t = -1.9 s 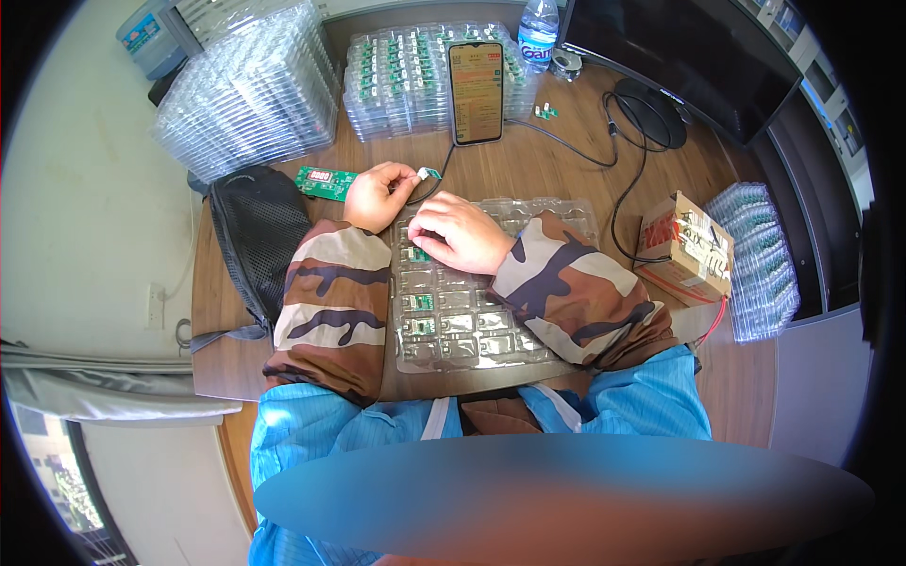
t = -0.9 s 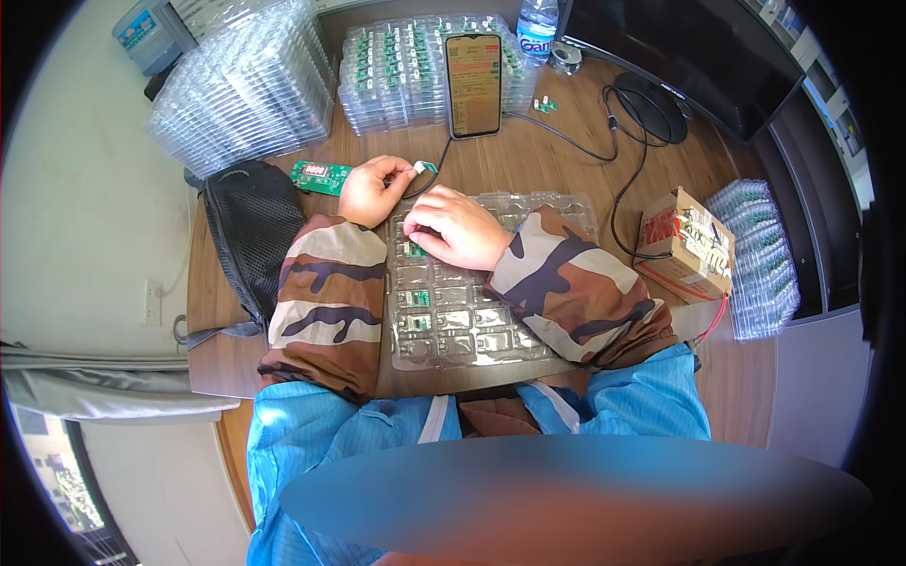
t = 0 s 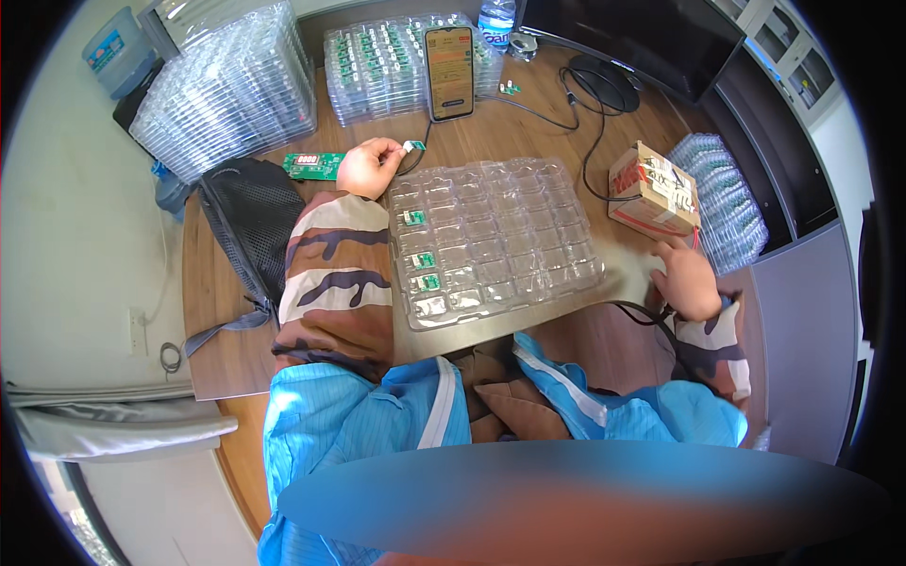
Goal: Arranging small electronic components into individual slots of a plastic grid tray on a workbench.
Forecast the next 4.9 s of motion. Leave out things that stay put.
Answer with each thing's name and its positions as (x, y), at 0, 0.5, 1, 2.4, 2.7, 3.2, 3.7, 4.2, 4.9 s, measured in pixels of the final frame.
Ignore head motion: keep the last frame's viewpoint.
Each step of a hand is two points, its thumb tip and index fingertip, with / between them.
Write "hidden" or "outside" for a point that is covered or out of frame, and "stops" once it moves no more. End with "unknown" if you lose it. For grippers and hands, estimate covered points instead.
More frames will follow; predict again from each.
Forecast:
small green circuit board: (418, 144) (417, 144) (419, 144) (498, 148) stops
small green circuit board: (413, 218) (413, 218) (413, 218) (413, 218) (413, 218) (409, 198) (425, 139) (420, 140) (416, 143)
right hand: (658, 272)/(655, 254) (668, 288)/(666, 280) (577, 213)/(576, 205) (499, 144)/(497, 138) (447, 180)/(444, 178) (414, 194)/(410, 190) (426, 144)/(418, 136) (418, 149)/(414, 141) (416, 150)/(415, 139)

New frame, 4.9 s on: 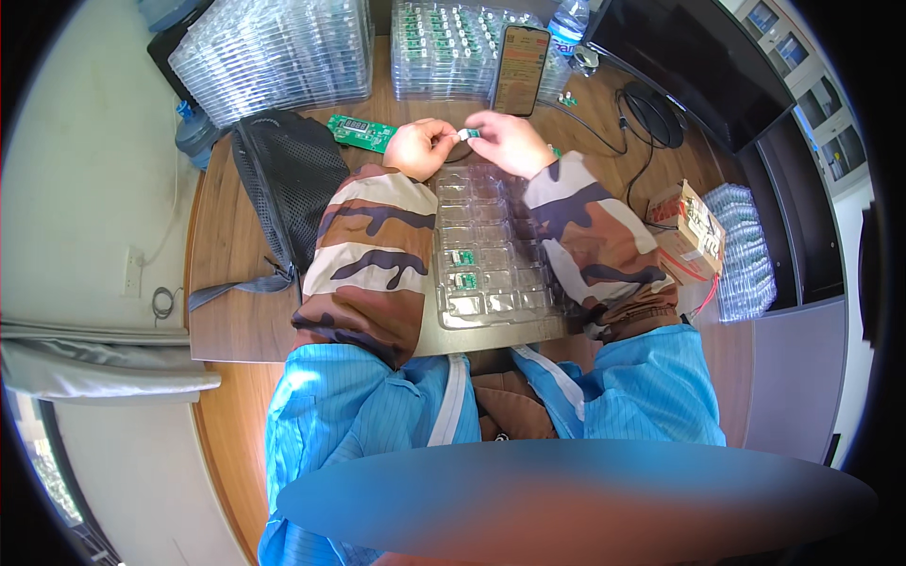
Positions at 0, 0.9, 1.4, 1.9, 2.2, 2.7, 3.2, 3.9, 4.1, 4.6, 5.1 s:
small green circuit board: (555, 150) (555, 150) (555, 150) (555, 150) (555, 150) (555, 150) (555, 150) (555, 150) (555, 150) (562, 172) (571, 203)
right hand: (470, 140)/(470, 129) (675, 327)/(678, 317) (672, 332)/(675, 316) (673, 332)/(675, 316) (675, 331)/(675, 316) (678, 330)/(681, 319) (534, 106)/(551, 87) (550, 82)/(564, 66) (562, 128)/(561, 125) (545, 142)/(546, 134) (574, 191)/(579, 190)

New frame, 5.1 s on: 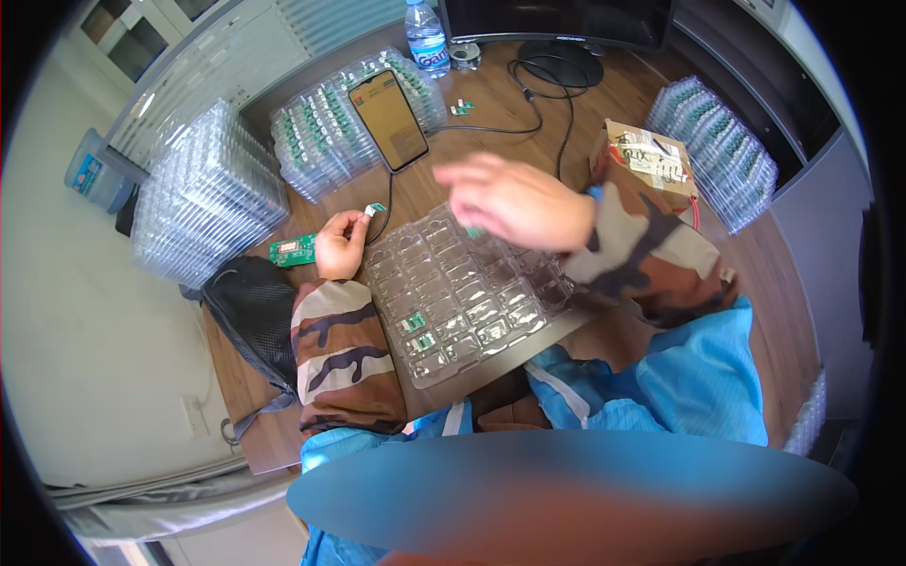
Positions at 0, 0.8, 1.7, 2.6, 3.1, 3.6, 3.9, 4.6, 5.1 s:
white cable connector: (369, 211) (372, 213) (364, 214) (345, 215) (347, 217) (348, 216) (354, 214) (382, 202) (384, 208)
small green circuit board: (476, 231) (404, 142) (652, 258) (759, 186) (755, 179) (764, 181) hidden hidden hidden
small green circuit board: (377, 208) (381, 209) (372, 210) (349, 210) (351, 212) (353, 212) (361, 208) (391, 199) (393, 204)
left hand: (365, 218)/(362, 217) (368, 220)/(367, 220) (359, 222)/(357, 221) (341, 221)/(343, 226) (342, 221)/(344, 226) (345, 219)/(346, 223) (350, 221)/(351, 220) (379, 210)/(376, 209) (381, 214)/(378, 214)
right hand: (472, 219)/(478, 213) (403, 132)/(403, 126) (660, 252)/(652, 245) (762, 187)/(764, 184) (760, 182)/(762, 181) (766, 182)/(767, 182) (778, 151)/(775, 147) (437, 307)/(430, 303) (415, 311)/(416, 304)

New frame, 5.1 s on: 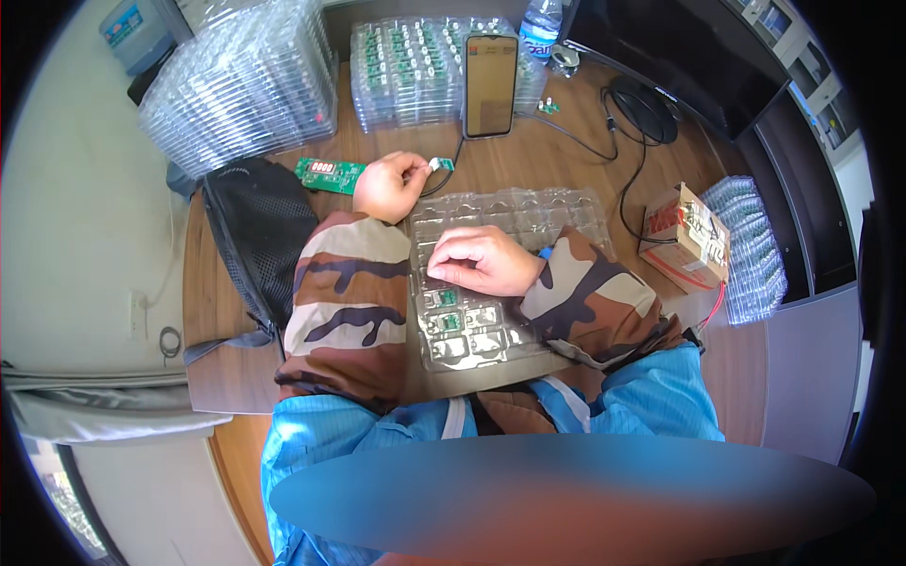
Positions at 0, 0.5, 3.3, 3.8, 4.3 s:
right hand: (439, 282)/(439, 275) (445, 250)/(446, 245) stops

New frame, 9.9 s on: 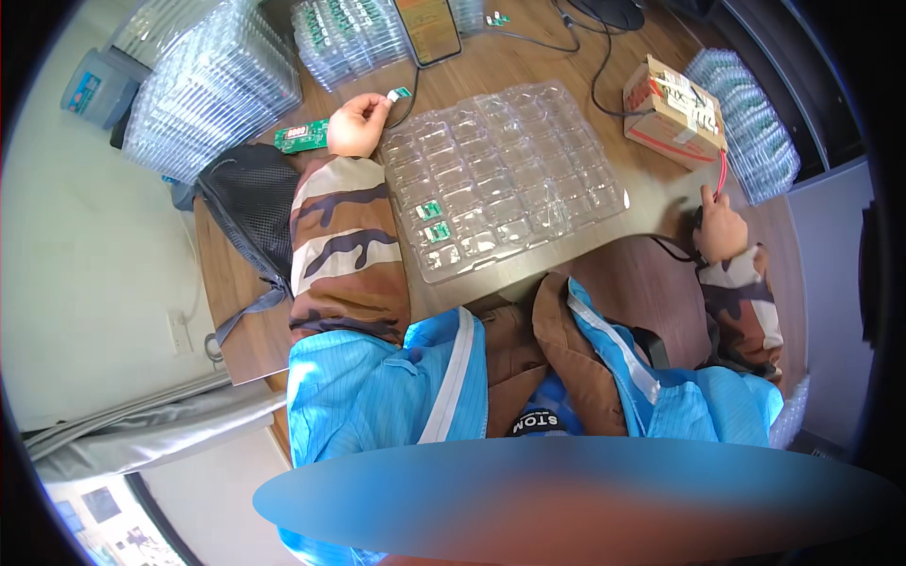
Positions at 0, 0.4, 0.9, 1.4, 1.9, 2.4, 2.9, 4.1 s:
small green circuit board: (402, 92) (406, 93) (434, 72) (451, 79) (471, 87) stops
small green circuit board: (429, 209) (429, 209) (429, 209) (429, 209) (411, 162) (415, 88) (411, 88) (407, 90)
right hand: (708, 221)/(707, 196) (403, 74)/(408, 74) (418, 68)/(425, 77) (462, 107)/(456, 101) (407, 153)/(405, 151) (414, 93)/(405, 86) (413, 93)/(405, 85) (560, 104)/(556, 93)

